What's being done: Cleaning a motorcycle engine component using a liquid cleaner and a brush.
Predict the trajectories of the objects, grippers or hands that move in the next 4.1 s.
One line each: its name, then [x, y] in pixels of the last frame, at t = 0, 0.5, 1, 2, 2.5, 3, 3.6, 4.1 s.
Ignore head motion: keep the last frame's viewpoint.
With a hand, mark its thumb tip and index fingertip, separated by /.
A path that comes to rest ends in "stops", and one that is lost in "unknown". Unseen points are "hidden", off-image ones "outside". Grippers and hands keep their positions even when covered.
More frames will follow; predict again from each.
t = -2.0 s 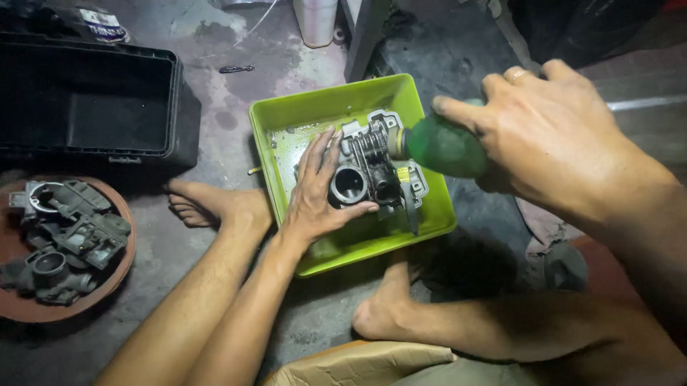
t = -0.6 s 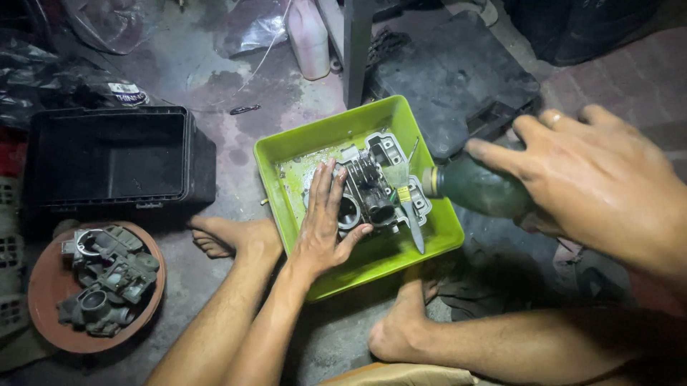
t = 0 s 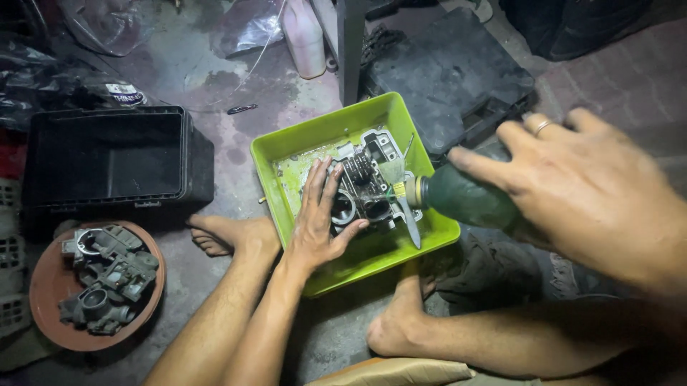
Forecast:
plastic bottle with yellow cap: [472, 197] [455, 180] [473, 189] [470, 170] [480, 176] [473, 186] [486, 180] [481, 153]
left hand: [367, 220]/[338, 168] [366, 222]/[327, 166] [370, 220]/[330, 164] [393, 230]/[370, 175] [395, 209]/[355, 151] [390, 204]/[359, 152] [394, 211]/[357, 153] [394, 214]/[360, 154]
right hand: [521, 179]/[456, 154] [503, 181]/[447, 144] [522, 191]/[461, 143] [509, 188]/[461, 132] [522, 212]/[470, 137] [504, 204]/[459, 147] [526, 221]/[477, 140] [517, 200]/[473, 109]

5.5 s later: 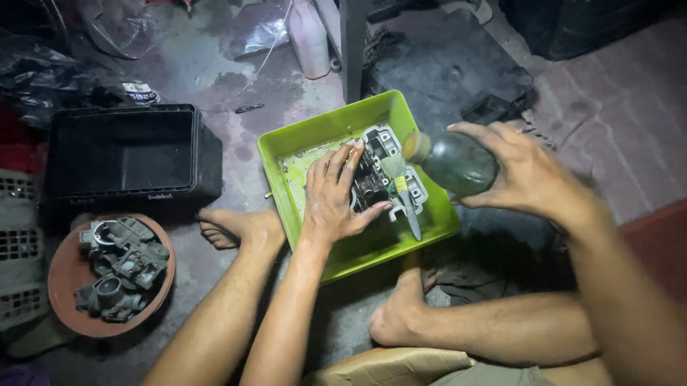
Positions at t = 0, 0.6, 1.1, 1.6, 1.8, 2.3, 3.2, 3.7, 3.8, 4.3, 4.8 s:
plastic bottle with yellow cap: [456, 162] [504, 167] stops
gray paintbrush with yellow band: [405, 194] [405, 194] [404, 198] [410, 169] [402, 137] [369, 138] [391, 155] [406, 123] [383, 126] [384, 168] [422, 160]
left hand: [391, 205]/[359, 148] [388, 209]/[338, 152] [387, 214]/[342, 155] [388, 211]/[343, 153] [389, 212]/[343, 151] [387, 212]/[344, 152] [385, 210]/[342, 152] [386, 216]/[345, 156] [387, 215]/[345, 155] stops
right hand: [462, 206]/[455, 129] [502, 169]/[573, 145] [410, 191]/[400, 185] [377, 171]/[372, 154] [367, 149]/[365, 136] [358, 143]/[357, 134] [371, 174]/[379, 179] [365, 151]/[379, 164] [363, 147]/[373, 157] [369, 170]/[374, 169] [393, 177]/[399, 179]

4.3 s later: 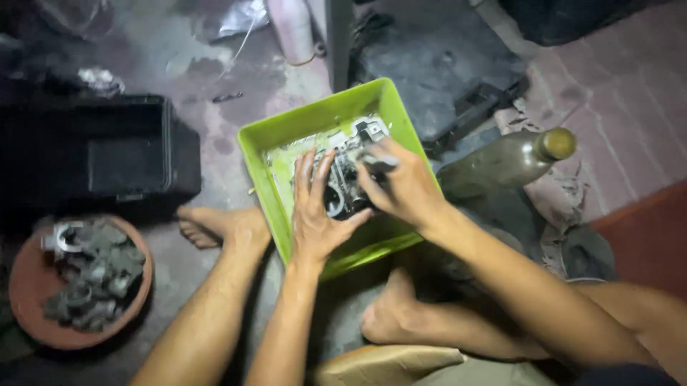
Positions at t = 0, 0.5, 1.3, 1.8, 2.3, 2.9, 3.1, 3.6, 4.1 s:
gray paintbrush with yellow band: [376, 164] [415, 154] [405, 146] [397, 158] stops
thin green-handled toothbrush: [380, 187] [380, 187] [380, 187] [373, 185] [359, 175] [363, 176] [367, 179] [365, 190] [360, 185]
right hand: [359, 165]/[364, 164] [384, 172]/[391, 174] [378, 171]/[390, 173] [387, 206]/[376, 183] [368, 198]/[356, 186] [369, 198]/[360, 187] [371, 196]/[362, 184] [367, 205]/[359, 191] [362, 211]/[354, 196]

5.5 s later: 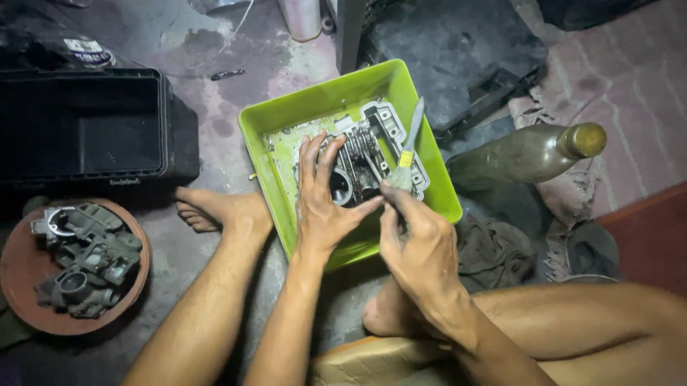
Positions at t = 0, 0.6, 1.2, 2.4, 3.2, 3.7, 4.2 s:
thin green-handled toothbrush: [381, 181] [372, 179] [375, 164] [383, 188] [399, 184] [386, 170] [390, 184]
left hand: [386, 200]/[340, 137] [374, 192]/[332, 135] [379, 192]/[335, 134] [389, 193]/[345, 144] stops
right hand: [387, 207]/[376, 189] [378, 202]/[368, 185] [382, 188]/[370, 172] [388, 209]/[378, 194] [403, 202]/[392, 187] [392, 192]/[380, 174] [394, 200]/[384, 188]

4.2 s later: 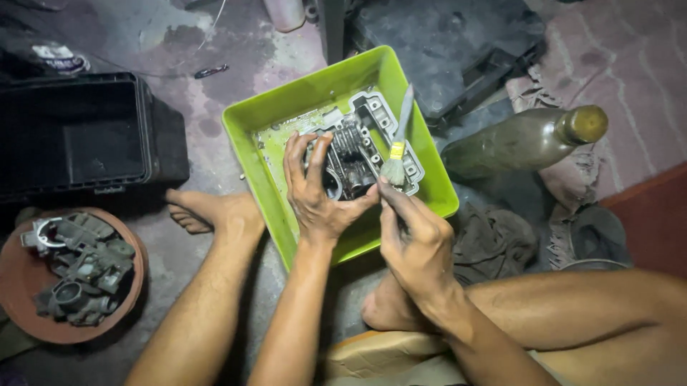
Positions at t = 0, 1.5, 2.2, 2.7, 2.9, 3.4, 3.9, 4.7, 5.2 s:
right hand: [384, 197]/[372, 184] [389, 188]/[384, 174] [388, 178]/[378, 164] [387, 189]/[380, 174] [385, 180]/[377, 165] [385, 187]/[378, 174] [386, 200]/[376, 186] [384, 203]/[374, 188] [379, 199]/[373, 181]

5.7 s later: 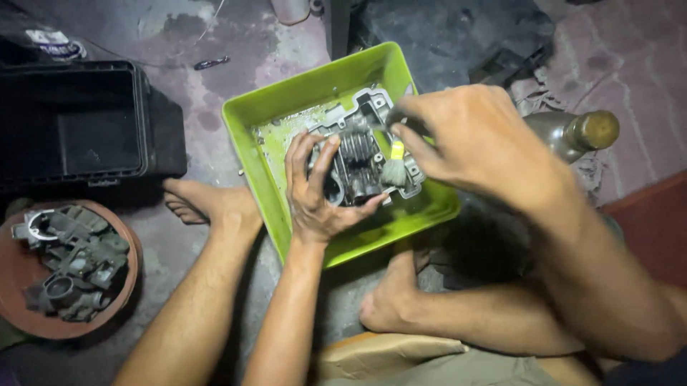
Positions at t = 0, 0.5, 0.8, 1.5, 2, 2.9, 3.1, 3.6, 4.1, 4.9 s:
thin green-handled toothbrush: [388, 127] [384, 107] [378, 110] [372, 112] [379, 123] [388, 157] [388, 172] stops
right hand: [400, 128]/[413, 123] [393, 93]/[414, 82] [391, 98]/[400, 82] [406, 98]/[406, 103] [387, 120]/[393, 115] [398, 185]/[388, 167] [399, 205]/[389, 186] [391, 197]/[384, 181] [391, 203]/[381, 188] [388, 202]/[381, 178]

